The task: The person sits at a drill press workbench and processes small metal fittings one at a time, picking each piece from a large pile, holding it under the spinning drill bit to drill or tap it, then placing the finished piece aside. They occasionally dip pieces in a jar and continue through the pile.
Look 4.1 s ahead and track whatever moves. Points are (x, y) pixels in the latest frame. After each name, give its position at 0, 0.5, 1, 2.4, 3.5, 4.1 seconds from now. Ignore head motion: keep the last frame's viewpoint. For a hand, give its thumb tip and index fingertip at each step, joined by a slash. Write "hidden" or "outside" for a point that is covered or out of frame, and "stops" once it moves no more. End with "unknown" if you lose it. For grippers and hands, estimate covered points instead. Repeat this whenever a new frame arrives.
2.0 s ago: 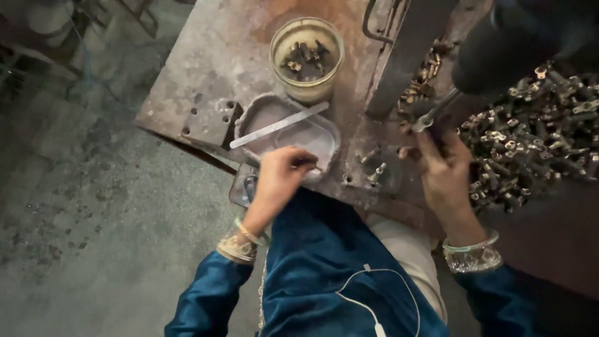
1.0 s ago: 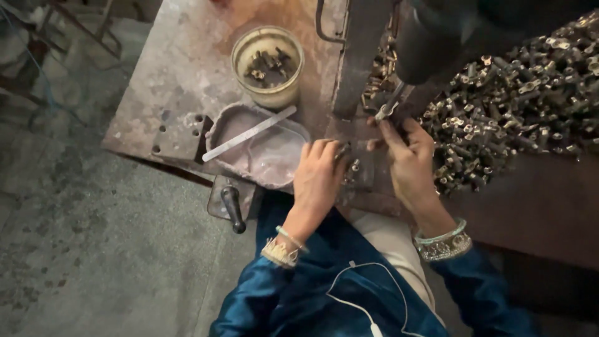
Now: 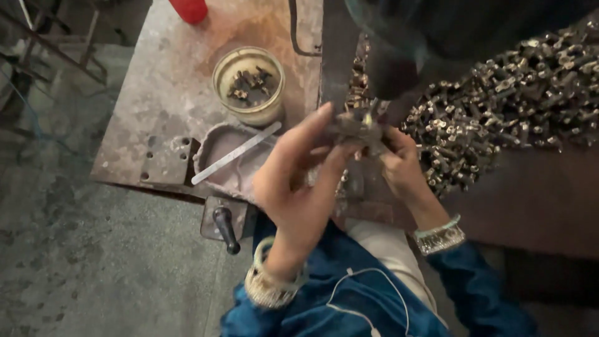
dark metal holder block: (382, 137) (373, 181) (370, 164) (372, 115) (379, 132) (381, 137)
small metal fitting: (343, 180) (357, 177) (354, 166) (365, 120) (368, 129) (369, 135)
left hand: (342, 136)/(319, 104) (343, 178)/(341, 160) (353, 182)/(349, 164) (363, 202)/(381, 176) (274, 192)/(280, 183) (293, 200)/(293, 191)
right hand: (370, 142)/(362, 133) (363, 186)/(364, 174) (361, 180)/(368, 165) (371, 135)/(355, 130) (367, 141)/(361, 133) (368, 143)/(364, 134)

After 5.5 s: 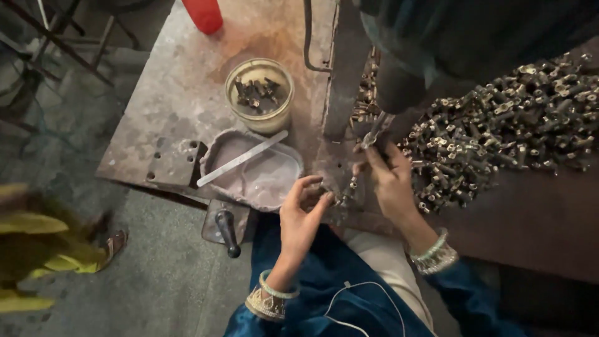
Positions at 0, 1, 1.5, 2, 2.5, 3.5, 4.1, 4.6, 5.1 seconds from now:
dark metal holder block: (379, 143) (373, 181) (360, 177) (386, 140) (372, 125) (372, 123) (370, 123) (375, 124) (381, 143)
small metal fitting: (369, 139) (359, 177) hidden hidden hidden hidden hidden hidden hidden
small metal fitting: (352, 186) (352, 186) (347, 181) (376, 137) (376, 131) (381, 128) (376, 130) (374, 129) (364, 144)
small metal fitting: hidden hidden hidden hidden hidden (409, 194) (374, 188) (349, 184) (349, 184)
left hand: (330, 197)/(322, 179) (332, 183)/(337, 168) (342, 190)/(336, 173) (352, 145)/(339, 124) (398, 156)/(397, 153) (385, 205)/(387, 190) (366, 185)/(371, 171) (383, 207)/(392, 187) (279, 197)/(285, 190)
right hand: (372, 150)/(364, 140) (367, 190)/(360, 179) (361, 193)/(360, 172) (379, 146)/(374, 137) (373, 143)/(360, 141) (374, 137)/(360, 133) (371, 140)/(358, 135) (369, 138)/(357, 130) (373, 150)/(366, 141)

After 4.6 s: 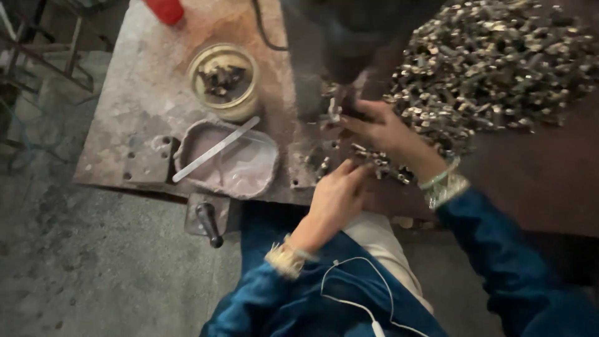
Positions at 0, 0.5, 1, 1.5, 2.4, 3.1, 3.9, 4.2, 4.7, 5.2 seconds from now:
dark metal holder block: (346, 107) (351, 126) (352, 125) (350, 123) (355, 124) (352, 124) (337, 167) (349, 154) (353, 102) (345, 106)
small metal fitting: (334, 110) (343, 122) (342, 120) (341, 120) (343, 120) (342, 121) hidden hidden hidden hidden
small metal fitting: (324, 166) (324, 166) (324, 166) (324, 166) (324, 166) (324, 166) (329, 158) (332, 155) (342, 110) (337, 113)
left hand: (362, 190)/(370, 169) (260, 188)/(265, 181) (288, 198)/(288, 190) (319, 197)/(316, 186) (321, 169)/(314, 158) (308, 147)/(288, 112) (267, 136)/(258, 123) (330, 168)/(324, 147) (330, 159)/(330, 142) (383, 145)/(372, 138)
right hand: (341, 121)/(330, 114) (344, 133)/(337, 124) (342, 133)/(339, 122) (344, 128)/(337, 119) (344, 132)/(338, 123) (347, 133)/(338, 121) (367, 188)/(348, 171) (343, 164)/(338, 145) (354, 113)/(346, 110) (348, 123)/(334, 118)

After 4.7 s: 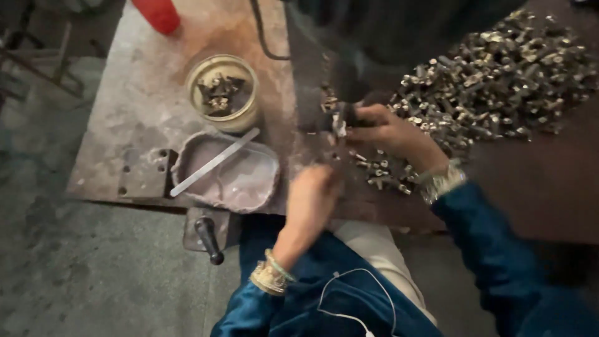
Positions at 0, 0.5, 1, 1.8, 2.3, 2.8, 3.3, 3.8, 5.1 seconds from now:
dark metal holder block: (347, 116) (340, 120) (342, 119) (345, 122) (351, 134) (351, 139) (344, 141) (350, 138) (345, 161)
small metal fitting: (338, 124) (334, 127) (336, 126) (338, 127) (336, 133) (335, 139) (329, 142) (335, 135) (332, 161)
small metal fitting: hidden hidden (381, 181) (320, 186) stops
left hand: (326, 172)/(326, 156) (377, 157)/(365, 149) (360, 195)/(364, 175) (361, 186)/(362, 174) (253, 199)/(257, 193) (258, 204)/(258, 194) (309, 210)/(306, 200) (310, 180)/(306, 169) (302, 172)/(309, 149)
right hand: (349, 127)/(341, 124) (344, 137)/(329, 132) (344, 135)/(328, 131) (344, 139)/(329, 134) (343, 142)/(335, 133) (343, 145)/(337, 137) (338, 147)/(330, 139) (338, 145)/(330, 140) (340, 172)/(332, 160)

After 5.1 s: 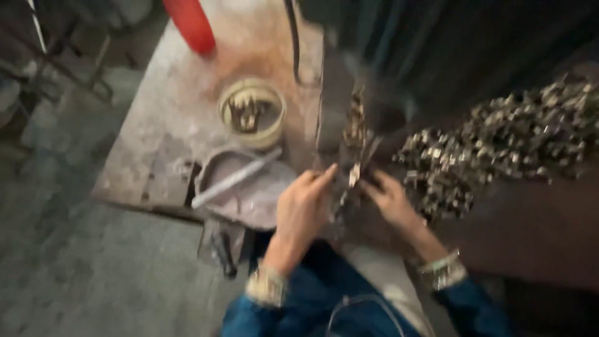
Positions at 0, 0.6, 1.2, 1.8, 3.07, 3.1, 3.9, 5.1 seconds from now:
dark metal holder block: (367, 175) (356, 189) (382, 138) (372, 138) (369, 136) (369, 135) (369, 136) (380, 151)
small metal fitting: (341, 202) (339, 192) (369, 142) (364, 143) (364, 141) (364, 141) (364, 140) (367, 149)
small metal fitting: hidden hidden hidden hidden (368, 219) (368, 218) hidden (353, 191)
left hand: (327, 182)/(336, 160) (332, 199)/(327, 180) (338, 164)/(330, 145) (391, 179)/(392, 179) (372, 223)/(369, 214) (371, 221)/(368, 212) (373, 190)/(376, 180) (280, 208)/(281, 200)
right hand: (361, 185)/(353, 173) (359, 210)/(358, 193) (375, 156)/(368, 151) (371, 154)/(358, 147) (370, 154)/(355, 147) (370, 154)/(354, 146) (371, 150)/(358, 144) (370, 161)/(363, 154)

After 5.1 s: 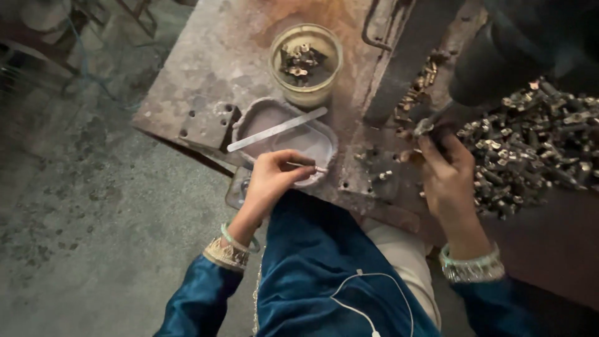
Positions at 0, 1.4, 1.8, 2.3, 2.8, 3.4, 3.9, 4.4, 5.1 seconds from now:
dark metal holder block: (435, 133) (428, 156) (421, 141) (412, 140) (412, 133) (431, 129) (411, 114) stops
small metal fitting: (423, 127) (415, 152) (417, 126) (414, 128) (412, 130) (421, 126) (420, 122) (417, 125) (422, 124)
left hand: (309, 172)/(312, 164) (376, 156)/(373, 146) (402, 158)/(391, 115) (409, 136)/(399, 107) (371, 143)/(377, 121) (425, 141)/(418, 119) (383, 145)/(381, 120) (365, 178)/(368, 146) (365, 186)/(359, 166)
right hand: (420, 141)/(415, 132) (419, 165)/(420, 152) (434, 130)/(420, 118) (421, 129)/(409, 118) (425, 125)/(408, 116) (442, 143)/(433, 115) (389, 126)/(391, 125) (399, 104)/(397, 118) (398, 112)/(399, 132)

